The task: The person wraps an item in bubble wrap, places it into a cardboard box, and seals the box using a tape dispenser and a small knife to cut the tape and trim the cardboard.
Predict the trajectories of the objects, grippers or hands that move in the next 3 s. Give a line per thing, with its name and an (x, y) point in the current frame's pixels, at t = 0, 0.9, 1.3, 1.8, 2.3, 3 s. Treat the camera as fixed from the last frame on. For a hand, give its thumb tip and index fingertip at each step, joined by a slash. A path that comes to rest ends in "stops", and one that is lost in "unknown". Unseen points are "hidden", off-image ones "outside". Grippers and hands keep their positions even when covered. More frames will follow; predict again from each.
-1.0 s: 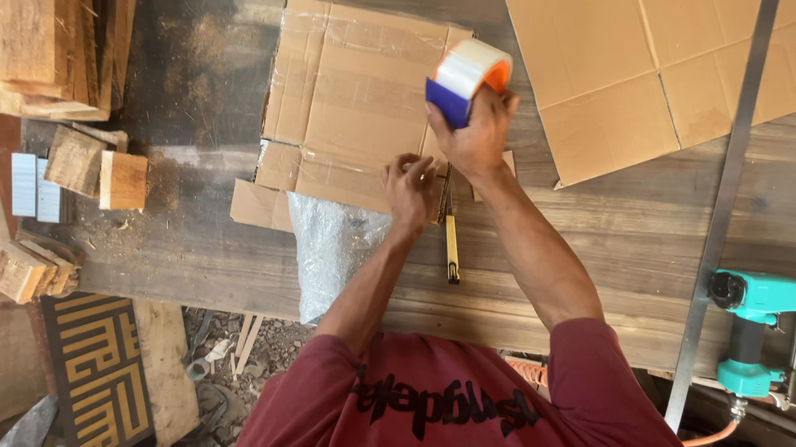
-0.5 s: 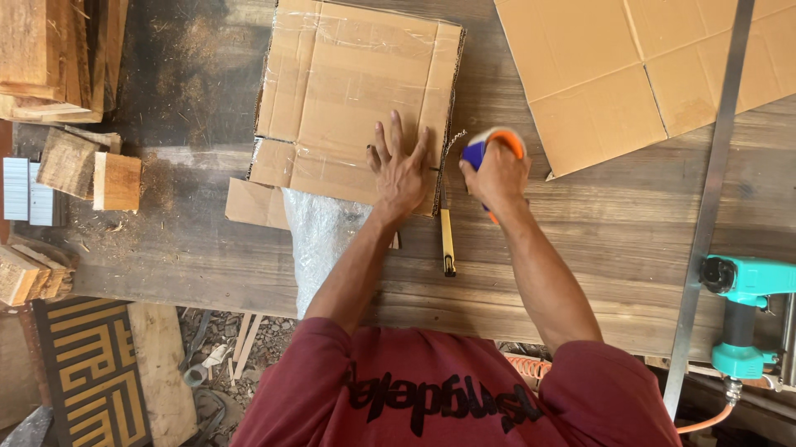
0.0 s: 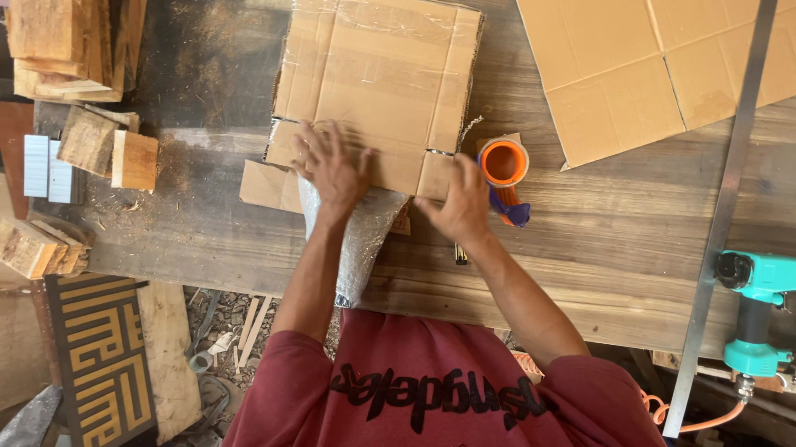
flat taped cardboard box: (376, 97) (352, 62) (355, 74) stops
yellow utility knife: (459, 252) (459, 252) (449, 205) (436, 217) (286, 184) (306, 180)
bubble-wrapped item: (358, 238) (338, 195) (351, 191) (359, 197) stops
left hand: (372, 147)/(339, 118) (294, 189)/(272, 154) (380, 218)/(375, 206) (425, 241)/(434, 228) (302, 187)/(299, 174) (308, 184)/(315, 164)
right hand: (419, 191)/(448, 159) (362, 169)/(367, 126) (439, 219)/(454, 205) (426, 244)/(433, 226) (297, 213)/(298, 179) (313, 217)/(318, 184)

